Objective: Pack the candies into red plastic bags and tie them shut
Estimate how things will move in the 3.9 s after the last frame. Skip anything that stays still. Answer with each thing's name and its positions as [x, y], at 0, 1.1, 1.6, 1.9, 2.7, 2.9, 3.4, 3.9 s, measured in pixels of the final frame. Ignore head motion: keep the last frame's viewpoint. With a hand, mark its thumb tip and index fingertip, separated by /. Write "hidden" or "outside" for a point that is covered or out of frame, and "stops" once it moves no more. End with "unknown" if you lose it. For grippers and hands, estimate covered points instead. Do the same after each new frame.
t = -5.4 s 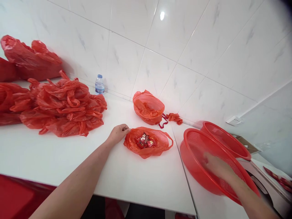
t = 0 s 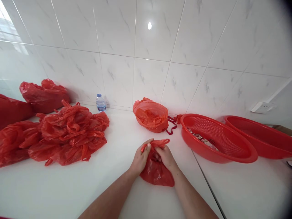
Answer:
red plastic bag: [156, 167] [159, 168] [156, 168] [157, 168] [158, 169] [159, 169] [157, 155] [158, 155]
left hand: [153, 146]/[153, 139] [159, 154]/[162, 145] [148, 151]/[151, 147] [154, 151]/[156, 147] [159, 153]/[156, 163] [156, 150]/[155, 159] [140, 139]/[144, 141] [152, 151]/[146, 133]
right hand: [155, 145]/[155, 150] [158, 149]/[159, 151] [153, 155]/[150, 148] [156, 151]/[155, 150] [161, 147]/[163, 149] [159, 150]/[159, 145] [173, 141]/[173, 139] [164, 146]/[163, 144]

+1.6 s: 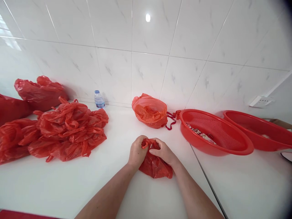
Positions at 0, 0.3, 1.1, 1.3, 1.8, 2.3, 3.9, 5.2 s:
red plastic bag: [155, 162] [156, 161] [157, 163] [158, 163] [156, 150] [157, 149] hidden hidden
left hand: [147, 146]/[150, 142] [153, 146]/[154, 141] [157, 147]/[155, 157] [154, 144]/[154, 153] [139, 135]/[143, 136] [151, 146]/[145, 129] unknown
right hand: [152, 150]/[149, 143] [155, 146]/[154, 145] [160, 141]/[162, 143] [158, 145]/[158, 140] [172, 136]/[172, 134] [163, 141]/[161, 139] [159, 141]/[157, 140] [162, 138]/[160, 139]

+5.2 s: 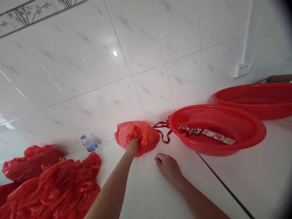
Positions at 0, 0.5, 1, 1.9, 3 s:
red plastic bag: [136, 135] [129, 127] [149, 172] [144, 168] [146, 165]
left hand: [140, 144]/[141, 139] [123, 126]/[125, 122] [143, 172]/[141, 164] [130, 167]/[129, 162] [126, 167]/[128, 166]
right hand: [160, 161]/[158, 165] [160, 161]/[158, 165] [155, 160]/[154, 160] [160, 160]/[158, 159] [171, 152]/[171, 148]

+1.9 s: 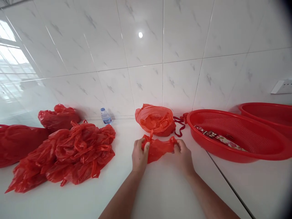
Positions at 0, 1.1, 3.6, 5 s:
red plastic bag: [158, 148] [160, 146] [162, 150] [162, 155]
left hand: [147, 143]/[145, 139] [142, 142]/[143, 142] [157, 156]/[159, 147] [163, 175]/[164, 183]
right hand: [175, 145]/[172, 145] [186, 142]/[185, 139] unknown

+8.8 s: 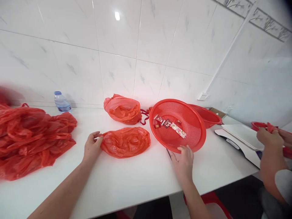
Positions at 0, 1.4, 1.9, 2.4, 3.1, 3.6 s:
red plastic colander basket: [177, 125] [180, 136] stops
long floral candy packet: [179, 130] hidden hidden [176, 119] [125, 149] [123, 143]

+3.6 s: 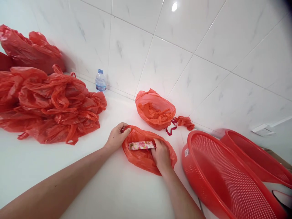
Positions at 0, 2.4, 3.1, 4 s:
red plastic bag: [147, 152] [146, 152] [145, 149] [149, 144]
right hand: [154, 145]/[151, 139] [199, 160]/[194, 154] [155, 148]/[153, 138] [175, 153]/[172, 143]

